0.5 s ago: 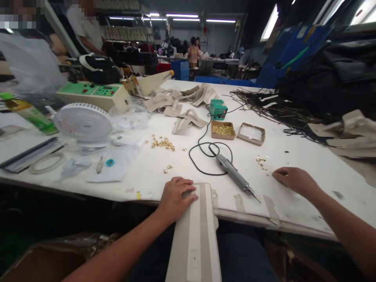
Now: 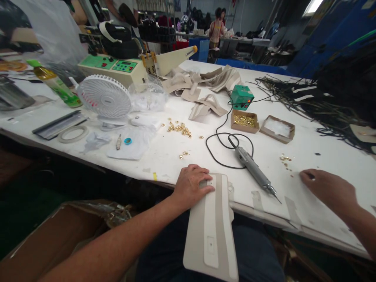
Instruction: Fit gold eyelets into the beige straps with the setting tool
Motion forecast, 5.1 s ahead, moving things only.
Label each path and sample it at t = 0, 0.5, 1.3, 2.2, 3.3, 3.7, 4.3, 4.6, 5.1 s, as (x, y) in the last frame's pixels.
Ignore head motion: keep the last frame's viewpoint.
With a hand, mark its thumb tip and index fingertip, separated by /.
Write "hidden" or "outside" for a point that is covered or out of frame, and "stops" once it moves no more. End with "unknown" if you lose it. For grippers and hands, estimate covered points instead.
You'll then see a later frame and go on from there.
grey corded setting tool: (254, 170) (254, 170) (254, 170) (254, 170) (254, 170) (252, 166) (247, 155) (240, 147) (235, 149)
right hand: (301, 178)/(303, 180) (269, 172)/(269, 176) (213, 182)/(213, 186) (212, 181)/(215, 186) (212, 180)/(216, 182) (251, 174)/(258, 167) (240, 157)/(240, 163) (215, 154)/(222, 162) (211, 156)/(217, 166)

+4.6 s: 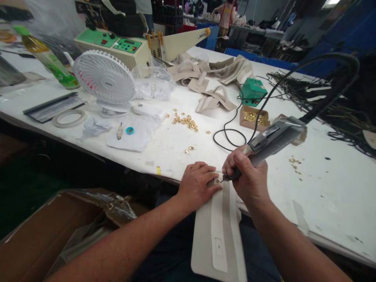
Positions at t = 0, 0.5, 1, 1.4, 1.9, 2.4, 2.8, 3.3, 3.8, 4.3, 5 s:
beige striped strap: (218, 226) (218, 226) (218, 226) (218, 227) (218, 227) (218, 225) (219, 223) (217, 225) (228, 223) (238, 230) (269, 257)
grey corded setting tool: (264, 146) (256, 148) (256, 149) (252, 156) (257, 156) (260, 156) (260, 153) (323, 154) (249, 152) (249, 162) (249, 162)
small round gold fastener: (218, 182) (217, 181) (217, 180) hidden hidden hidden hidden (219, 183) (220, 182) (237, 194) hidden
left hand: (221, 187)/(220, 178) (221, 187)/(220, 178) (221, 187)/(220, 178) (222, 185)/(220, 178) (223, 187)/(221, 180) (223, 184)/(221, 179) (223, 184)/(223, 178) (222, 187)/(222, 177) (221, 185)/(223, 167) (230, 189)/(228, 170) (252, 239)/(252, 254)
right hand: (234, 152)/(238, 161) (227, 153)/(230, 164) (225, 156)/(230, 168) (220, 163)/(224, 170) (226, 164)/(228, 169) (228, 164)/(233, 167) (229, 160)/(234, 165) (285, 147)/(280, 159) (249, 155)/(249, 150) (242, 197)/(237, 181) (278, 255)/(289, 271)

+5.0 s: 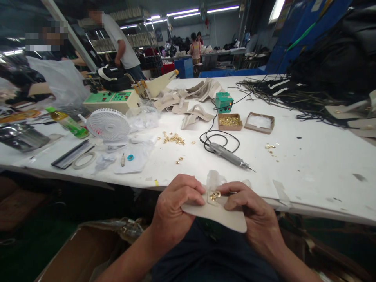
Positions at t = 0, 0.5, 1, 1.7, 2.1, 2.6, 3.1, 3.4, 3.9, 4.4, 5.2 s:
beige striped strap: (215, 208) (212, 218) (201, 223) (181, 221) (164, 209) (168, 209) (187, 205) (197, 202) (206, 201) (215, 204) (211, 214)
gold eyelet fitting: (181, 159) (181, 159) (181, 159) (181, 159) (179, 162) (186, 161) (192, 193) (202, 195) (206, 191) hidden hidden
left hand: (206, 201)/(202, 207) (190, 213)/(197, 224) (190, 222)/(184, 232) (179, 236)/(172, 212) (155, 201)/(168, 198) (159, 197)/(169, 193) (184, 203)/(190, 197) (197, 206)/(201, 196) (212, 212)/(210, 193) (222, 222)/(206, 188) (207, 183)/(203, 169)
right hand: (221, 206)/(228, 214) (221, 218)/(226, 228) (216, 221)/(212, 219) (184, 204)/(181, 196) (178, 160)/(179, 159) (183, 164)/(184, 165) (192, 195)/(192, 198) (204, 199)/(203, 203) (212, 198)/(209, 196) (213, 192)/(209, 193) (212, 181)/(216, 185)

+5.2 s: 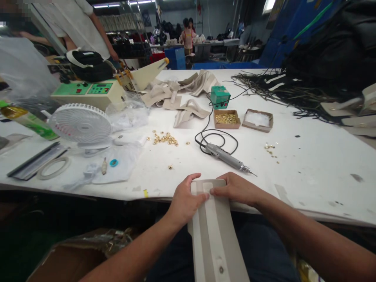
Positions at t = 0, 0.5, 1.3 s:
beige striped strap: (213, 233) (213, 229) (212, 215)
small round gold fastener: (221, 269) (219, 261) hidden
left hand: (206, 195)/(200, 176) (203, 192)/(203, 170) (206, 189)/(207, 183)
right hand: (212, 192)/(217, 196) (212, 189)/(216, 193) (218, 182)/(217, 177)

